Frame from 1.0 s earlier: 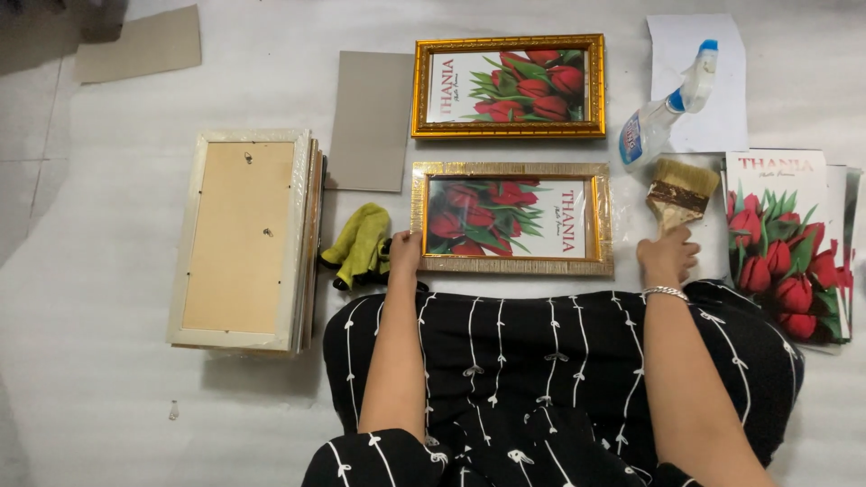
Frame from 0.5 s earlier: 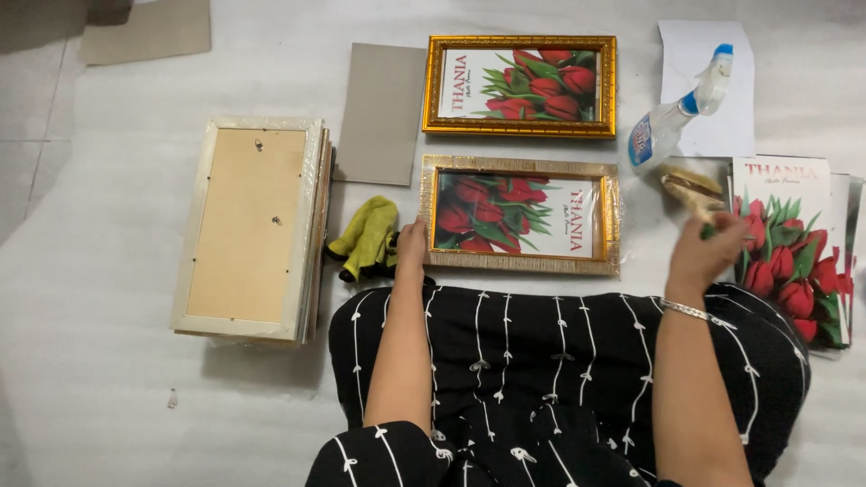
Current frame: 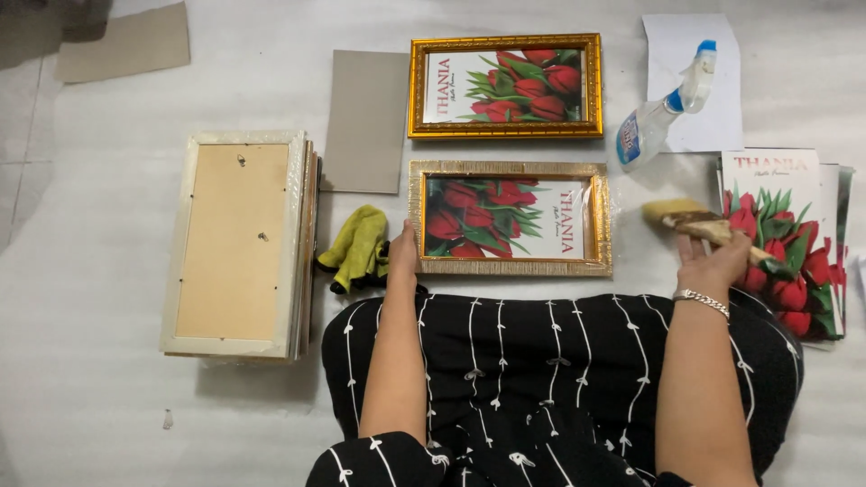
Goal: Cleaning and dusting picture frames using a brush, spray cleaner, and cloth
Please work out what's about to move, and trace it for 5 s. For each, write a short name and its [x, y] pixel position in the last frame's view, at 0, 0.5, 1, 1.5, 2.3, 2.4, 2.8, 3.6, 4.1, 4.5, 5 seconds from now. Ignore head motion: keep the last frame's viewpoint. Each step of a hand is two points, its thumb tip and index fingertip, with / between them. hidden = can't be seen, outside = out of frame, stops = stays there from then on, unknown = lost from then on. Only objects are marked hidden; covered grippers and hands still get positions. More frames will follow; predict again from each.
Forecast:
wide wooden paintbrush with green handle tip: [708, 229] [641, 220] [640, 160] [601, 147] [641, 182] [594, 176] [470, 195] [640, 227] [459, 192] [634, 178] [491, 195]
left hand: [405, 222]/[415, 235] [404, 221]/[419, 233] [403, 210]/[411, 226] [407, 211]/[415, 225] [409, 212]/[419, 221] [407, 206]/[415, 217] [398, 203]/[425, 218] [384, 200]/[411, 237] [387, 204]/[414, 232] [394, 202]/[420, 216] [391, 198]/[412, 231]
right hand: [731, 229]/[724, 220] [651, 214]/[648, 207] [619, 163]/[630, 154] [583, 149]/[592, 138] [622, 184]/[633, 177] [584, 176]/[592, 162] [460, 198]/[465, 194] [618, 237]/[637, 239] [445, 193]/[462, 181] [616, 170]/[619, 169] [487, 187]/[499, 182]

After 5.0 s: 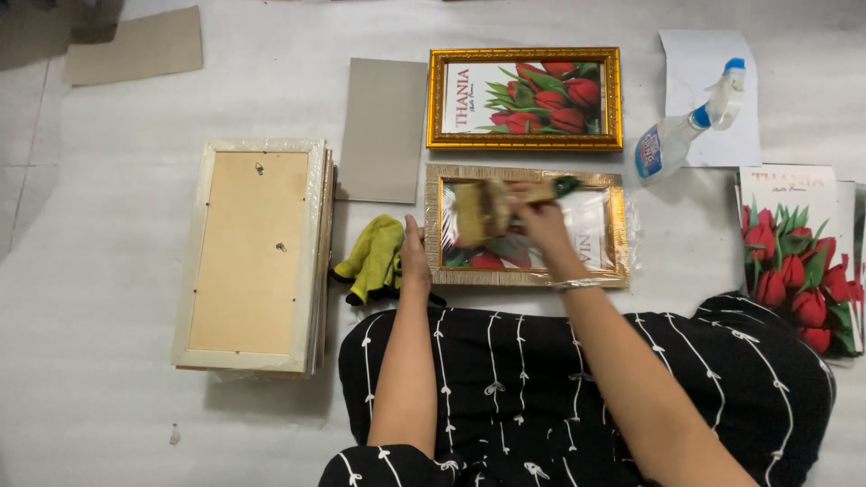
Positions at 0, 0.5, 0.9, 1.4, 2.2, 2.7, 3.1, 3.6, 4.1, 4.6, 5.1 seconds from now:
wide wooden paintbrush with green handle tip: [509, 202] [537, 218] [569, 241] [498, 223] [499, 174] [624, 187] [476, 212] [657, 221] [532, 245] [614, 245] [560, 230]
left hand: [411, 204]/[431, 238] [405, 205]/[434, 236] [401, 208]/[437, 232] [398, 209]/[439, 233] [403, 207]/[428, 237] [404, 209]/[422, 221] [408, 207]/[434, 219] [403, 207]/[429, 239] [403, 203]/[430, 230] [405, 215]/[424, 220] [410, 199]/[430, 214]
right hand: [506, 193]/[516, 188] [531, 215]/[545, 207] [571, 235]/[578, 224] [503, 217]/[513, 206] [505, 167]/[511, 156] [623, 182]/[632, 174] [479, 202]/[486, 191] [641, 213]/[653, 208] [535, 239]/[542, 227] [627, 228]/[623, 221] [574, 206]/[570, 199]

